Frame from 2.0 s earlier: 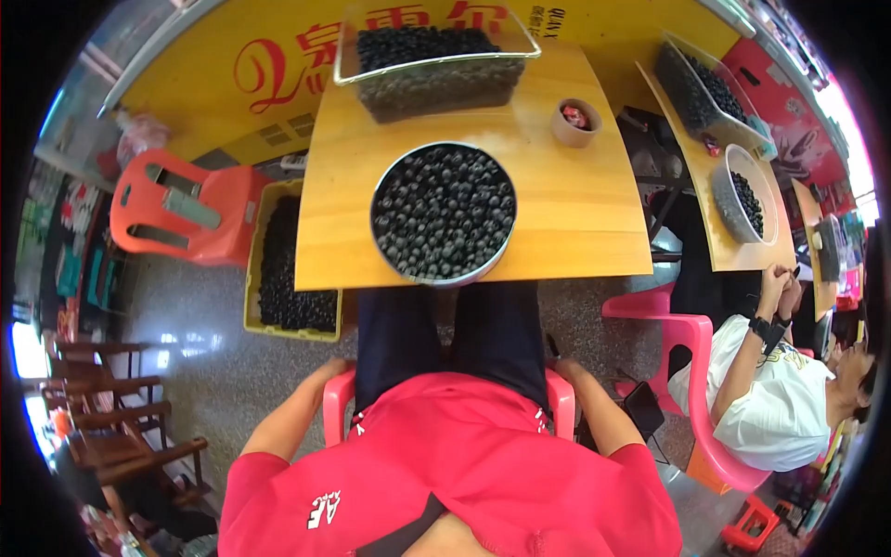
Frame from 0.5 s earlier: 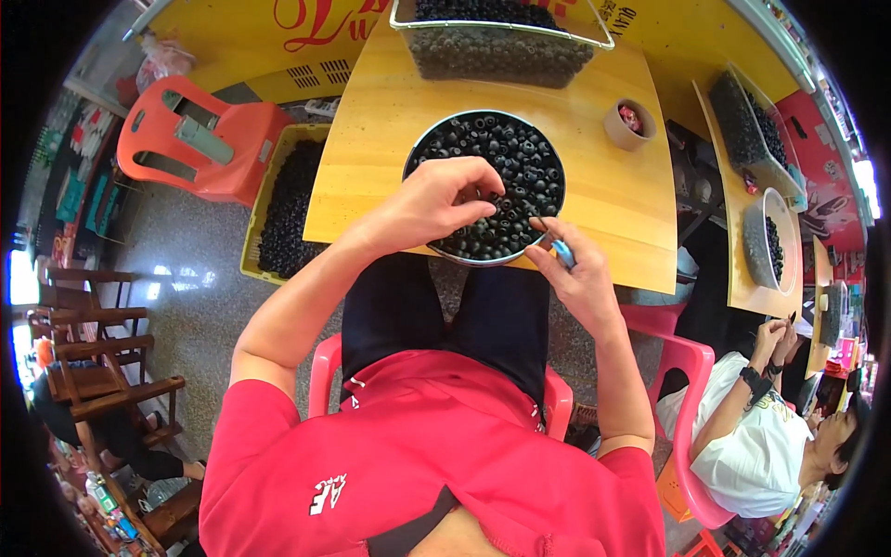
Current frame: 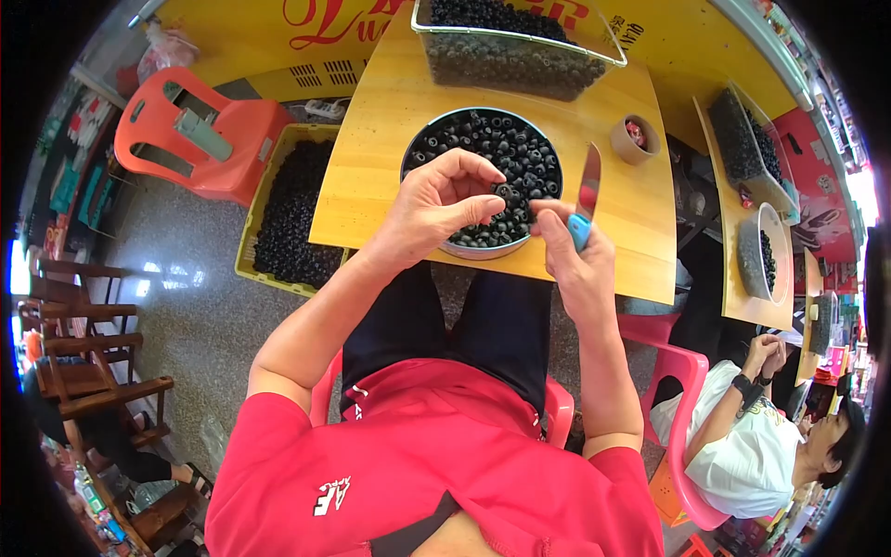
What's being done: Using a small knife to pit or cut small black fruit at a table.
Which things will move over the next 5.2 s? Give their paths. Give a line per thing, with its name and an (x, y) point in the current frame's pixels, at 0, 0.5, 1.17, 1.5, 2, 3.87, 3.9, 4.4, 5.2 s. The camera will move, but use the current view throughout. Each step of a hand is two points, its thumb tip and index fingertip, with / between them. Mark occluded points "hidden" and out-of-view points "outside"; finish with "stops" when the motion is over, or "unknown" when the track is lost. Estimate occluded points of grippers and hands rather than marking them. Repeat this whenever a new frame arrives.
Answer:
small knife with blue handle: (583, 212) (569, 178) (530, 198) (520, 197) (522, 187) (550, 202) (552, 202) (565, 186) (561, 184)
left hand: (499, 204)/(498, 179) (501, 206)/(501, 187) (494, 189)/(501, 178) (496, 192)/(504, 178) (495, 199)/(503, 190) (478, 194)/(478, 180) (479, 196)/(478, 182) (511, 183)/(511, 179) (510, 212)/(518, 195)
right hand: (541, 216)/(533, 206) (527, 194)/(519, 193) (531, 200)/(534, 184) (524, 207)/(526, 189) (530, 198)/(533, 183) (546, 211)/(541, 204) (547, 213)/(542, 205) (543, 202)/(540, 193) (534, 203)/(529, 198)

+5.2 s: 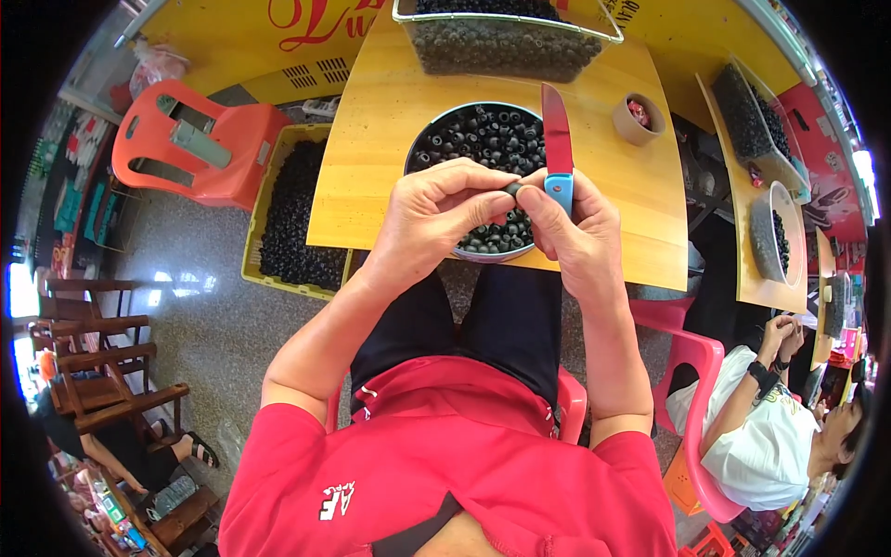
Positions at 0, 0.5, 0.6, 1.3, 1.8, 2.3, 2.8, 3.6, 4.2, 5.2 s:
small knife with blue handle: (558, 168) (553, 164) (551, 167) (553, 162) (564, 165) (593, 178) (593, 179) (564, 179) (559, 171) (523, 199)
small black fruit: (512, 189) (511, 196) (508, 193) (501, 179) (409, 167) hidden hidden hidden hidden hidden
left hand: (506, 202)/(514, 183) (502, 209)/(508, 186) (499, 209)/(503, 185) (490, 191)/(500, 179) (403, 183)/(399, 163) (313, 181)/(309, 166) (478, 222)/(475, 207) (499, 195)/(500, 176) (502, 201)/(509, 181) (490, 197)/(501, 183)
right hand: (530, 191)/(526, 186) (532, 184)/(522, 192) (524, 186)/(517, 192) (523, 184)/(514, 178) (539, 183)/(529, 188) (575, 187)/(566, 195) (573, 193)/(564, 196) (526, 198)/(526, 182) (536, 189)/(524, 186) (534, 206)/(534, 187)

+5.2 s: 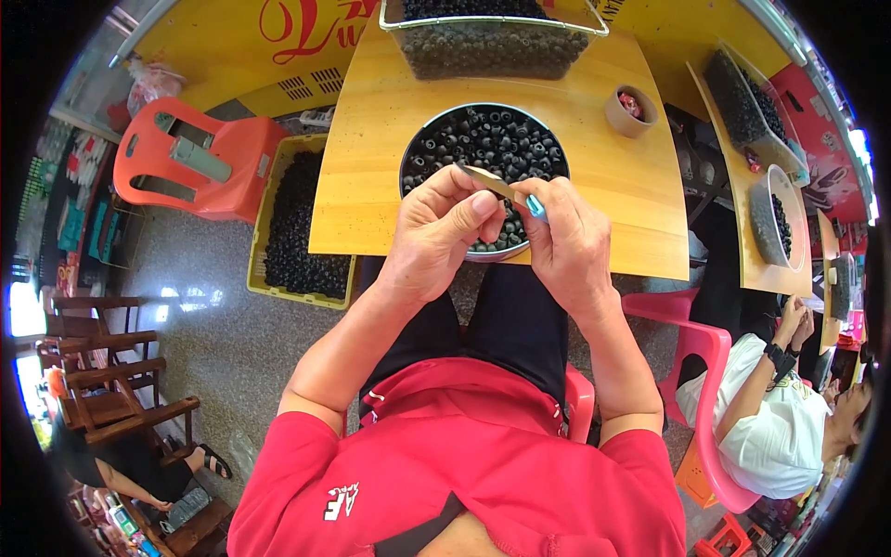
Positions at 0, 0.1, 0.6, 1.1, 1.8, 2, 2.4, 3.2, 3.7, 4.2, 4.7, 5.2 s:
small knife with blue handle: (517, 196) (518, 179) (557, 181) (555, 178) (611, 185) (609, 191) (607, 199) (556, 180) (553, 173) (512, 205) (514, 204) (547, 183)
small black fruit: (493, 191) (495, 214) (504, 202) (489, 195) hidden hidden hidden hidden hidden hidden hidden hidden
small black fruit: hidden hidden hidden hidden hidden hidden hidden (505, 190) (505, 197) (496, 191) (494, 192) (496, 208)
left hand: (482, 196)/(493, 182) (482, 220)/(491, 210) (493, 215)/(502, 187) (477, 207)/(482, 186) (274, 219)/(258, 212) (297, 167)/(291, 151) (469, 187)/(469, 174) (496, 200)/(494, 180) (495, 207)/(499, 186) (485, 201)/(491, 185) (484, 203)/(488, 188) (489, 225)/(495, 201)
right hand: (528, 203)/(526, 184) (535, 197)/(535, 182) (521, 203)/(517, 196) (531, 195)/(523, 195) (588, 192)/(577, 194) (588, 200)/(579, 202) (584, 209)/(575, 210) (517, 200)/(513, 186) (522, 194)/(516, 191) (518, 215)/(524, 201) (524, 213)/(526, 194) (519, 203)/(517, 202)

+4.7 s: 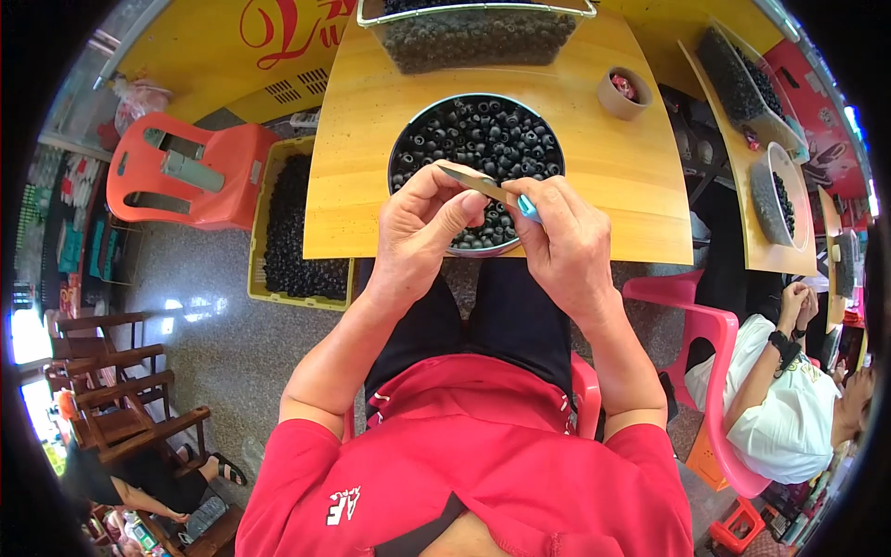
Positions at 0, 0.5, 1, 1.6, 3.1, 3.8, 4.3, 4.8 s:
small knife with blue handle: (507, 198) (539, 175) (571, 163) (573, 180) (551, 161) (547, 166) (540, 164) (538, 168)
small black fruit: (484, 187) (486, 204) (293, 179) hidden hidden hidden hidden hidden
small black fruit: hidden hidden hidden hidden (503, 179) (493, 185) (490, 189) (485, 189)
left hand: (474, 199)/(478, 183) (481, 222)/(485, 197) (299, 193)/(292, 182) (313, 192)/(310, 173) (474, 188)/(490, 168) (483, 197)/(487, 166) (482, 201)/(488, 180) (480, 202)/(484, 185)
right hand: (518, 206)/(519, 187) (510, 198)/(508, 197) (543, 180)/(538, 181) (548, 190)/(548, 191) (527, 175)/(511, 168) (515, 184)/(507, 175) (508, 183)/(502, 182) (513, 188)/(507, 184)

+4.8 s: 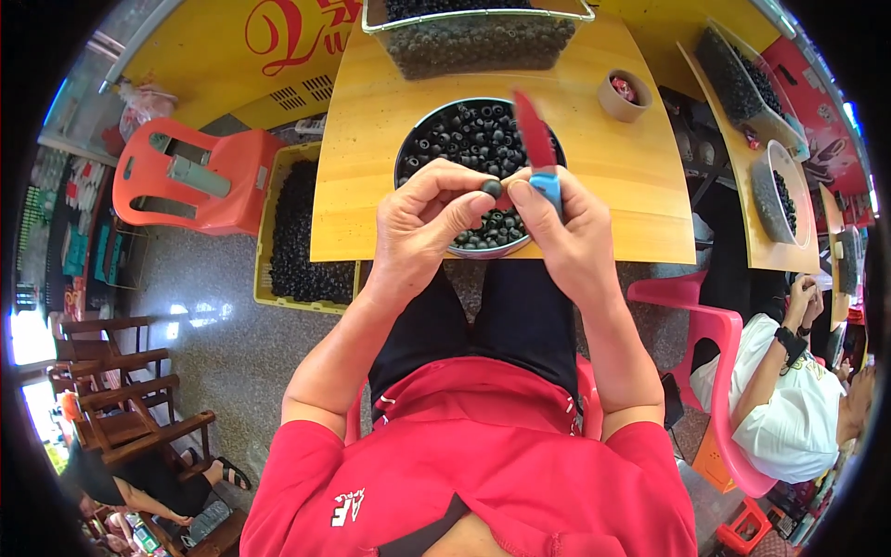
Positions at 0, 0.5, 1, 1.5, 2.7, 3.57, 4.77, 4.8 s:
small knife with blue handle: (543, 168) (511, 197) (551, 162) (544, 177) (537, 169) (545, 163) (524, 174) (535, 167)
small black fruit: (491, 189) (489, 188) (351, 186) hidden hidden hidden hidden hidden
small black fruit: hidden hidden hidden hidden (487, 180) (495, 188) (418, 209) (388, 193)
left hand: (486, 203)/(490, 186) (483, 199)/(484, 177) (347, 200)/(344, 182) (270, 225)/(256, 218) (474, 187)/(484, 172) (485, 197)/(489, 181) (408, 213)/(418, 195) (376, 202)/(384, 183)
right hand: (519, 188)/(512, 185) (522, 204)/(523, 187) (547, 175)/(551, 165) (544, 187)/(548, 180) (517, 188)/(508, 179) (512, 181)/(507, 181) (533, 187)/(535, 179) (539, 184)/(542, 178)

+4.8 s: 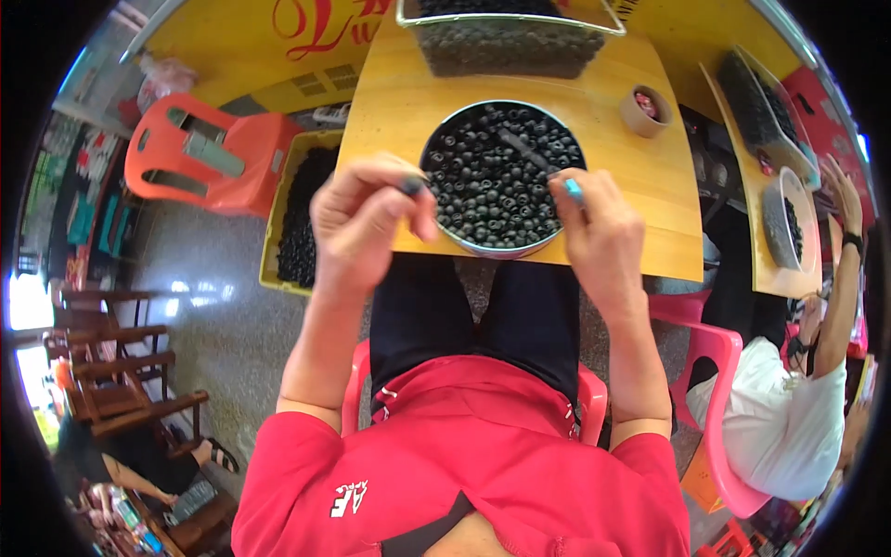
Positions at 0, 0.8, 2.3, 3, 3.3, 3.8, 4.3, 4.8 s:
small knife with blue handle: (554, 173) (573, 183) (572, 136) (535, 166) (536, 169) (554, 158) (555, 165) (616, 168)
small black fruit: hidden hidden (524, 158) (520, 159) (520, 163) (515, 173) (480, 179) hidden
left hand: (400, 193)/(408, 175) (417, 182)/(425, 169) (517, 166)/(526, 150) (514, 163)/(513, 161) (515, 167)/(516, 157) (505, 185)/(514, 164) (464, 185)/(469, 164) (289, 178)/(276, 167)
right hand: (557, 189)/(560, 183) (569, 193)/(576, 189) (541, 154)/(538, 161) (547, 180)/(549, 159) (550, 184)/(551, 159) (545, 174)/(548, 169) (542, 175)/(529, 185) (595, 174)/(584, 180)

